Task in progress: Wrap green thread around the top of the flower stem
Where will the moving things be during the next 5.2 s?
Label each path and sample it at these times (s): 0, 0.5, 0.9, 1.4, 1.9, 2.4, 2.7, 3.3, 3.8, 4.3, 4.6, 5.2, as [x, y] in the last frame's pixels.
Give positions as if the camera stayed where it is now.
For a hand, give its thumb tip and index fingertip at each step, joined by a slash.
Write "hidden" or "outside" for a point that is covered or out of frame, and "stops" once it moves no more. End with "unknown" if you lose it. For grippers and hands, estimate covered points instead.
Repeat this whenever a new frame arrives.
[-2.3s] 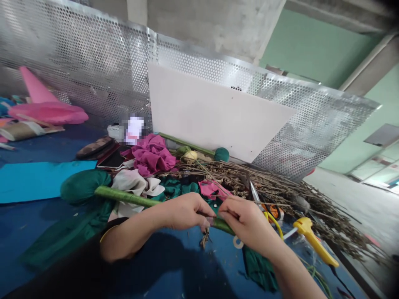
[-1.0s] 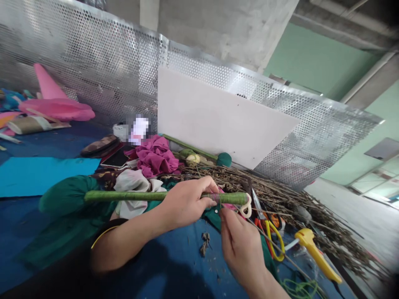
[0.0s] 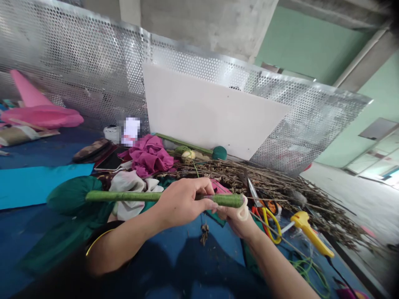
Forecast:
green wrapped flower stem with white loop: [165, 198] [169, 201] [169, 210] [170, 213] [165, 207] [162, 201] [161, 200] [160, 197] [154, 196] [152, 196] [143, 193] [125, 188]
green thread: [196, 170] [196, 173] [199, 176] [203, 174] [213, 176] [225, 179] [217, 200] [213, 204] [213, 177] [216, 215] [203, 211] [197, 160]
left hand: [214, 205]/[211, 204] [213, 201]/[215, 210] [212, 219]/[214, 212] [213, 226]/[213, 221] [210, 217]/[210, 221] [212, 200]/[214, 201] [211, 197]/[213, 199] [208, 195]/[215, 192] [210, 195]/[207, 196] [207, 197]/[202, 200] [203, 191]/[200, 194] [190, 173]/[187, 178]
right hand: [214, 206]/[214, 212] [214, 212]/[215, 218] [211, 210]/[208, 218] [214, 212]/[217, 220] [218, 203]/[220, 212] [230, 204]/[234, 213] [225, 208]/[224, 217] [221, 213]/[213, 210] [220, 214]/[212, 204] [227, 227]/[222, 222] [205, 250]/[216, 214] [220, 189]/[222, 188]

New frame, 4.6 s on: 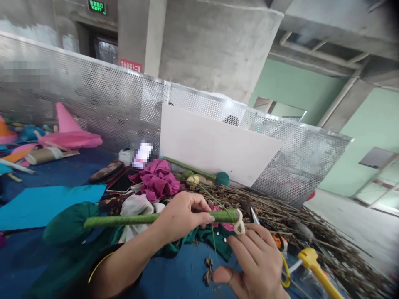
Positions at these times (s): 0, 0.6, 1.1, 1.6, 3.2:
green wrapped flower stem with white loop: [161, 218] [145, 211] [143, 213] [149, 214] [121, 190]
green thread: [214, 238] [210, 190] [209, 192] [227, 188] [198, 227]
left hand: [213, 219]/[210, 221] [201, 200]/[198, 205] [201, 202]/[198, 207] [205, 207]/[200, 212] [164, 178]/[165, 179]
right hand: [218, 276]/[225, 242] [231, 218]/[231, 217] [235, 226]/[236, 189] [239, 189]/[240, 184] [213, 281]/[205, 264]

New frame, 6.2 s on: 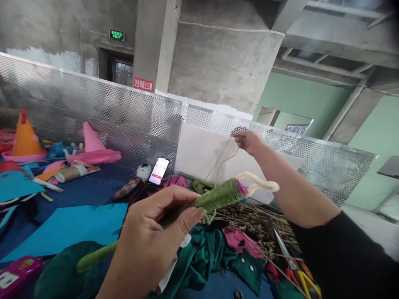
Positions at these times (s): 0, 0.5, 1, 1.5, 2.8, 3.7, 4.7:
green wrapped flower stem with white loop: [168, 220] [164, 222] [178, 237] [208, 249] [209, 247] [216, 260] [221, 269]
green thread: [223, 158] [266, 164] [251, 249] [258, 258] hidden [255, 290] [275, 264]
left hand: [200, 210]/[201, 206] [204, 208]/[206, 207] [231, 217]/[229, 219] [256, 244]/[255, 246] [260, 260]/[258, 244] [262, 279]/[261, 273] [267, 293]/outside
right hand: [241, 126]/[240, 128] [367, 101]/[365, 92] unknown

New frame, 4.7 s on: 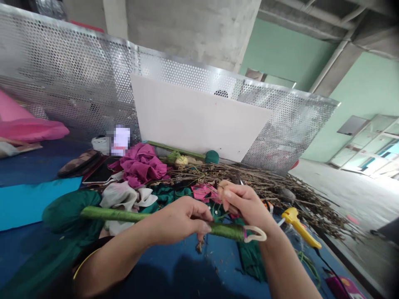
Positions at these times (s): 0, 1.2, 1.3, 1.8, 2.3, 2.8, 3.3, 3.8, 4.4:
green wrapped flower stem with white loop: [163, 222] [149, 206] [148, 207] [150, 209] [161, 219] [163, 224] [158, 213] [146, 204] [144, 204]
green thread: [218, 208] [210, 204] [210, 205] [202, 214] [206, 214] [210, 211] [221, 202] [207, 215] [202, 226]
left hand: [207, 232]/[209, 238] [202, 199]/[201, 188] [200, 202]/[202, 191] [198, 215]/[203, 206] [205, 234]/[206, 228] [210, 235]/[208, 240] [208, 210]/[213, 210] [198, 191]/[204, 184] [195, 190]/[203, 183]
right hand: [223, 192]/[226, 211] [223, 205]/[220, 229] [224, 202]/[221, 227] [216, 201]/[221, 222] [216, 190]/[216, 210] [213, 206]/[216, 222] [237, 193]/[240, 202] [216, 255]/[219, 260] [214, 193]/[208, 199]

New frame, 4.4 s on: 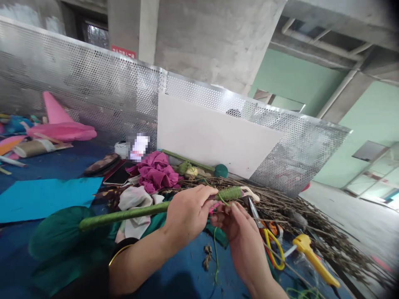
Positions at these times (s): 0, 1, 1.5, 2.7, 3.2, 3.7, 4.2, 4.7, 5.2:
green wrapped flower stem with white loop: [163, 208] [168, 216] [171, 210] [182, 222] [186, 229] [171, 213] [169, 209] stops
green thread: [216, 237] [217, 243] [218, 238] [221, 246] [227, 228] [225, 220] [218, 224] [215, 232] [217, 225]
left hand: [209, 200]/[217, 194] [217, 212]/[220, 207] [217, 211]/[222, 205] [223, 233]/[220, 242] [225, 244]/[218, 254] [221, 212]/[227, 207] [216, 203]/[221, 196] [214, 203]/[216, 201] [216, 208]/[217, 204]
right hand: [229, 205]/[222, 211] [244, 213]/[240, 235] [238, 211]/[237, 230] [228, 209]/[230, 224] [232, 223]/[237, 236] [237, 217]/[235, 225] [229, 225]/[223, 227] [226, 230]/[217, 231] [226, 237]/[220, 244]

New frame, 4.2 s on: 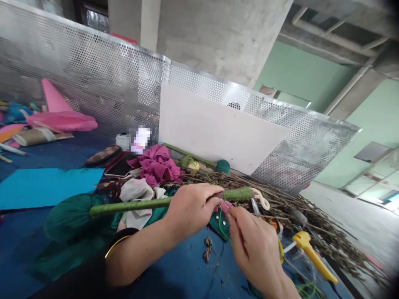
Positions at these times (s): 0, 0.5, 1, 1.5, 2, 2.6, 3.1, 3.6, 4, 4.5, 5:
green wrapped flower stem with white loop: [171, 201] [172, 200] [174, 201] [174, 200] [175, 202] [182, 211] [183, 222] [189, 224] [174, 212] [170, 209] [170, 205]
green thread: [221, 218] [217, 225] [219, 218] [219, 217] [216, 229] [216, 234] [226, 225] [232, 234] [243, 225] [227, 215] [225, 217]
left hand: [219, 197]/[224, 191] [217, 197]/[219, 195] [219, 202]/[220, 198] [218, 198]/[218, 199] [220, 203]/[221, 203] [223, 218]/[221, 220] [223, 237]/[223, 236] [228, 242]/[228, 245] [225, 221]/[226, 224] [222, 209]/[230, 206] [221, 201]/[224, 201]
right hand: [232, 219]/[226, 221] [229, 224]/[220, 224] [228, 231]/[222, 237] [227, 231]/[218, 235] [222, 214]/[216, 222] [229, 217]/[223, 216] [227, 219]/[228, 223] [233, 219]/[237, 228] [249, 215]/[248, 224] [234, 220]/[228, 225] [235, 219]/[229, 226]

